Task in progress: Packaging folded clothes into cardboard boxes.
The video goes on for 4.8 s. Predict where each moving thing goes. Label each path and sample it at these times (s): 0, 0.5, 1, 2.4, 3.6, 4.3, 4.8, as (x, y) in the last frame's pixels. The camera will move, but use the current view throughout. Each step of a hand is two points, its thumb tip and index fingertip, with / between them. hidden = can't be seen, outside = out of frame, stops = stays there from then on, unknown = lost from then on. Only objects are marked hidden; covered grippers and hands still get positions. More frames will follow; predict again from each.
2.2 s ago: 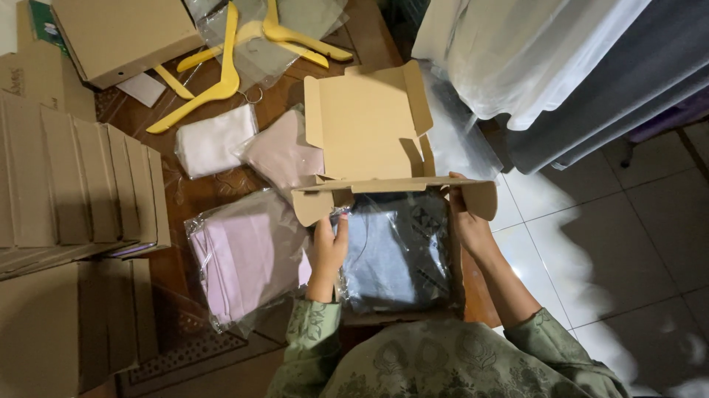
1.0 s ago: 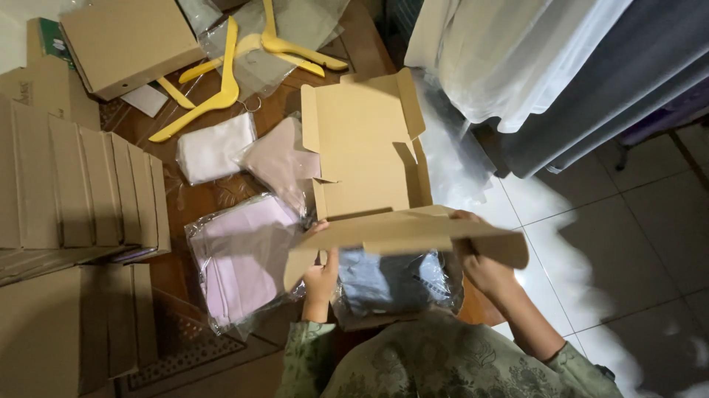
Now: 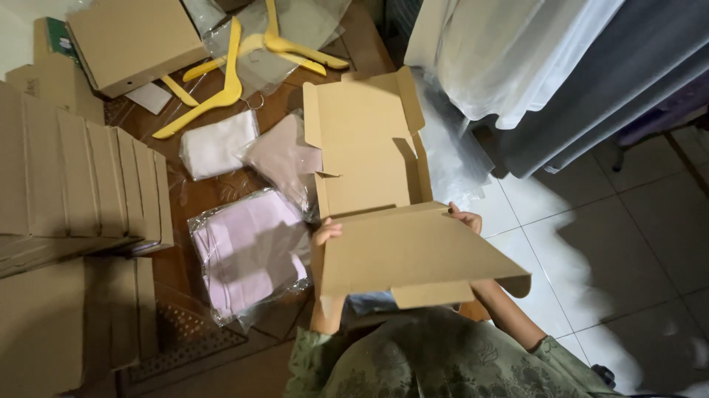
cardboard mailer box with blue garment: (408, 263) (403, 281) (382, 229) (380, 214) stops
left hand: (356, 241)/(349, 237) (332, 255)/(329, 245) (345, 211)/(339, 198) (359, 275)/(329, 237) (324, 269)/(327, 242) (344, 268)/(329, 245) (331, 262)/(324, 240)
right hand: (447, 226)/(456, 219) (447, 228)/(449, 225) (425, 199)/(438, 175) (435, 235)/(477, 172) (415, 277)/(408, 236) (408, 264)/(407, 240) (407, 263)/(407, 242)

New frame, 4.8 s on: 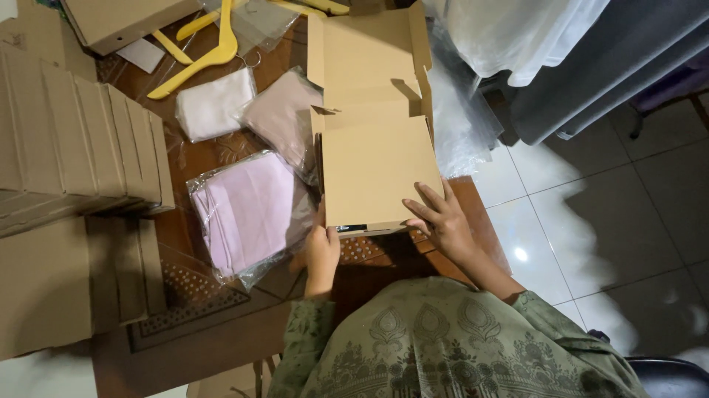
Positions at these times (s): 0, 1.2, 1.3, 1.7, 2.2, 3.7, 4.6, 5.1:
cardboard mailer box with blue garment: (379, 175) (383, 184) (384, 185) (388, 182) (365, 187) (33, 284) (21, 296) (21, 296)
left hand: (331, 222)/(323, 199) (344, 222)/(324, 196) (345, 222)/(317, 197) (342, 215)/(330, 195) (314, 235)/(297, 215) (50, 330)/(33, 347) outside outside
right hand: (407, 222)/(408, 201) (416, 231)/(410, 218) (427, 218)/(425, 201) (428, 214)/(444, 187) (421, 218)/(435, 181) (143, 336)/(96, 304) (333, 268)/(327, 257) (359, 259)/(346, 247)

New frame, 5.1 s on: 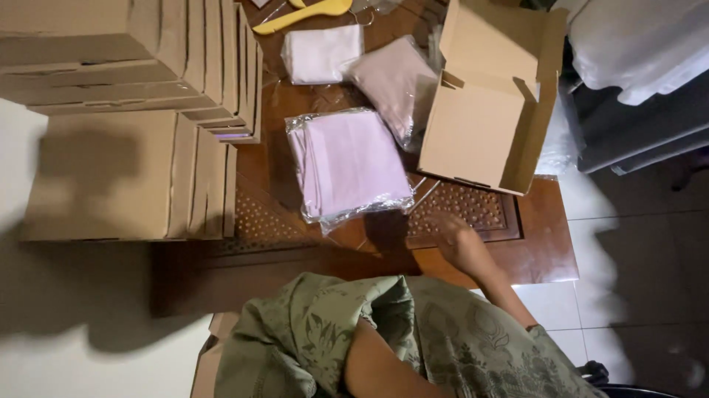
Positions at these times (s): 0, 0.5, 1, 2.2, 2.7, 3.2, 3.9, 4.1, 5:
brown cardboard mailer box: (491, 102) (498, 137) (494, 156) (495, 152) (528, 103) (540, 138) (540, 138) (533, 139) (502, 145)
lilac garment in plastic bag: (349, 164) (349, 164) (349, 164) (358, 194) (493, 195) (504, 208) (486, 191) (495, 197) (505, 193)
left hand: outside (501, 323)/(515, 305) (386, 220)/(381, 210) (368, 197)/(375, 200) (437, 243)/(441, 202) (456, 218)/(450, 193) (442, 215)/(437, 195) (431, 180)/(427, 157) (436, 172)/(441, 143)
right hand: (438, 239)/(429, 223) (471, 250)/(475, 240) (485, 270)/(480, 265) (464, 262)/(454, 254) (573, 214)/(521, 196) (529, 209)/(534, 194) (480, 231)/(478, 219) (466, 166)/(477, 143) (528, 154)/(552, 145)

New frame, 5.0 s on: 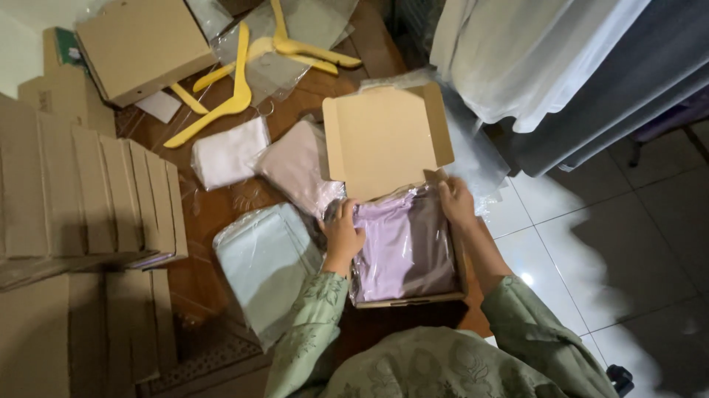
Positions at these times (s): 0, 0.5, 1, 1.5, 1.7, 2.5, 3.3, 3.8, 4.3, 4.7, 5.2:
brown cardboard mailer box: (395, 199) (390, 201) (385, 212) (407, 259) (405, 256) (423, 287) (423, 274) (420, 277) (420, 270) (421, 270) (429, 275)
left hand: (361, 229)/(356, 202) (349, 218)/(346, 210) (328, 227)/(329, 226) (356, 240)/(348, 228) (356, 239)/(350, 229) (387, 321)/(358, 284) (393, 311)/(368, 274) (396, 330)/(373, 279) (404, 314)/(377, 280) (405, 312)/(375, 271) (406, 321)/(367, 273)
right hand: (441, 184)/(460, 169) (435, 182)/(435, 176) (433, 200)/(427, 186) (432, 219)/(431, 193) (435, 219)/(433, 206) (469, 314)/(462, 265) (451, 306)/(444, 279) (451, 308)/(444, 282) (457, 298)/(435, 296) (435, 297)/(415, 288) (437, 219)/(451, 195)

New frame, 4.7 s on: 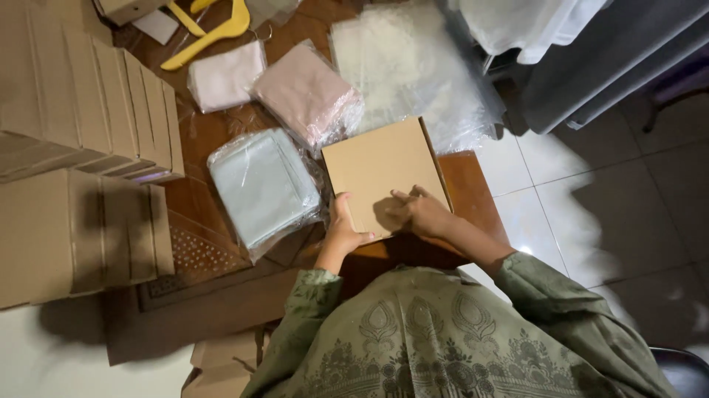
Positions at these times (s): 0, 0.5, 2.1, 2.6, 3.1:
brown cardboard mailer box: (385, 179) (390, 184) (322, 200) (42, 202) (25, 206)
left hand: (376, 234)/(349, 193) (373, 240)/(341, 193) (286, 268)/(275, 238) outside outside/(6, 293)
right hand: (406, 222)/(388, 212) (417, 147)/(435, 124) unknown

